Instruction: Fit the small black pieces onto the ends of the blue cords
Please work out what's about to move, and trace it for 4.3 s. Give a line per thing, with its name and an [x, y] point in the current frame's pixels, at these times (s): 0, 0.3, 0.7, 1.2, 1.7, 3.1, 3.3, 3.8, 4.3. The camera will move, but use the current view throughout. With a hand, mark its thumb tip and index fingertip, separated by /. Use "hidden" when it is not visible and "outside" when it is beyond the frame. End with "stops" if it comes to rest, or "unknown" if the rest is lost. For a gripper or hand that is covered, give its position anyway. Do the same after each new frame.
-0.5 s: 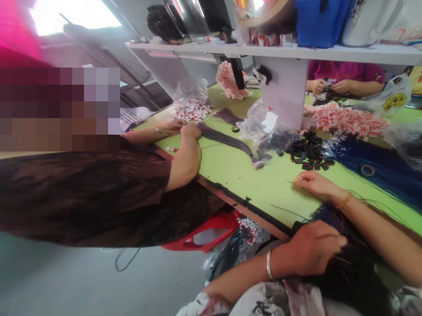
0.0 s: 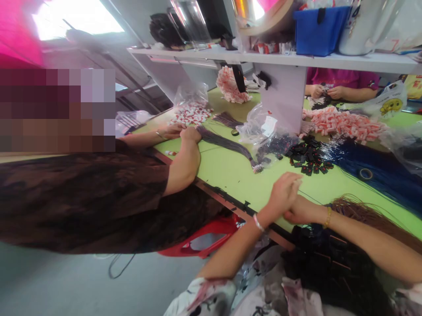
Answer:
small black connector: hidden hidden [282, 175] [285, 187] [285, 190] [283, 193] [285, 192] stops
left hand: [300, 184]/[306, 179] [290, 166]/[297, 164] [284, 176]/[283, 173] [285, 186]/[286, 183] [286, 189]/[287, 186] stops
right hand: [286, 202]/[288, 206] [295, 201]/[293, 200] [293, 184]/[296, 189] [295, 193]/[296, 196] [294, 195]/[296, 198] [294, 184]/[295, 187] [293, 189]/[293, 192] [294, 193]/[296, 199] [293, 192]/[298, 200]

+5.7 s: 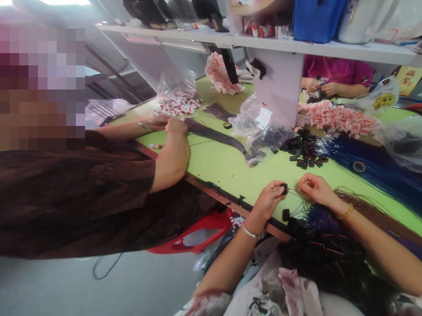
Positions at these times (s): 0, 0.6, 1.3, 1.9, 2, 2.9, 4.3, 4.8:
blue and brown cord bundle with black connectors: [328, 226] [328, 226] [328, 226] [328, 226] [328, 226] [350, 238] [407, 280] [355, 209]
small black connector: [284, 189] [290, 188] [294, 191] [287, 194] [285, 192] [291, 196] hidden hidden
left hand: [286, 188]/[284, 185] [290, 187]/[289, 184] [296, 190]/[293, 188] [288, 191]/[288, 186] [286, 191]/[285, 185] [354, 244]/[357, 226] unknown
right hand: [301, 187]/[302, 187] [300, 191]/[301, 194] [300, 191]/[301, 195] [309, 185]/[306, 187] [329, 181]/[324, 177] [381, 245]/[378, 227] outside [401, 231]/[396, 222]

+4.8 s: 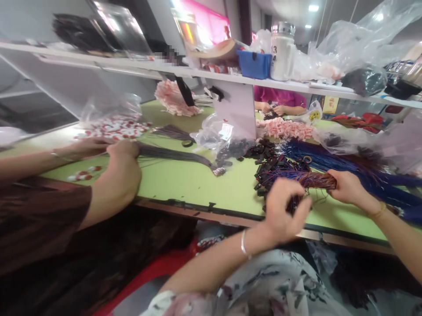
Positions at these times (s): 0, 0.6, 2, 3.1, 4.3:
black tape roll: [307, 160] [307, 160] [302, 176] [296, 181] [300, 184]
blue and brown cord bundle with black connectors: [300, 178] [293, 183] [281, 176] [276, 181] [277, 183]
left hand: [319, 211]/[321, 193] [289, 175]/[303, 177] [292, 184]/[291, 179] [290, 183]/[289, 177] [294, 187]/[292, 186]
right hand: [331, 187]/[328, 183] [329, 210]/[321, 202] [304, 167]/[303, 179] [295, 174]/[294, 179] [302, 175]/[303, 182]

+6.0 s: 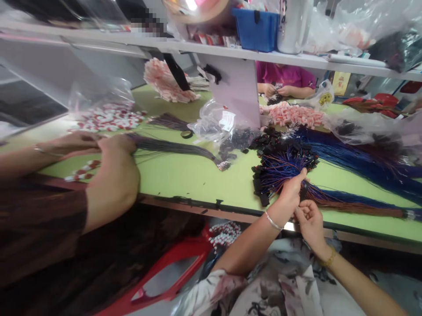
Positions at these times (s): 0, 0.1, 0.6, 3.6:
black tape roll: [303, 190] [304, 190] [304, 197] [302, 227]
blue and brown cord bundle with black connectors: [295, 178] [295, 178] [291, 184] [291, 192]
left hand: [305, 168]/[305, 179] [307, 168]/[307, 177] [305, 178]/[303, 177] [309, 204]/[305, 217]
right hand: [295, 207]/[299, 208] [296, 203]/[299, 205] [297, 199]/[295, 202] [305, 215]/[303, 221]

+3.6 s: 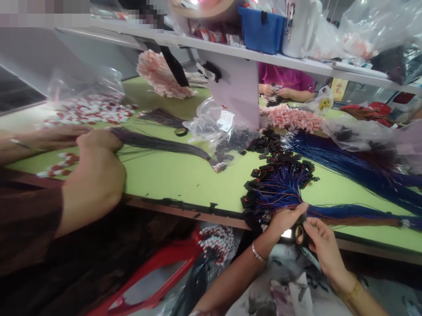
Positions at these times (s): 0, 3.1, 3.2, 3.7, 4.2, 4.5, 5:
black tape roll: [300, 233] [327, 180] stops
long blue cord bundle: [359, 169] [350, 179] [347, 179] [347, 178] [355, 180] stops
left hand: [308, 211]/[304, 223] [401, 215]/[396, 210] [401, 215]/[396, 210] [402, 213]/[394, 209] outside outside outside
right hand: [305, 222]/[302, 228] outside outside outside outside outside outside

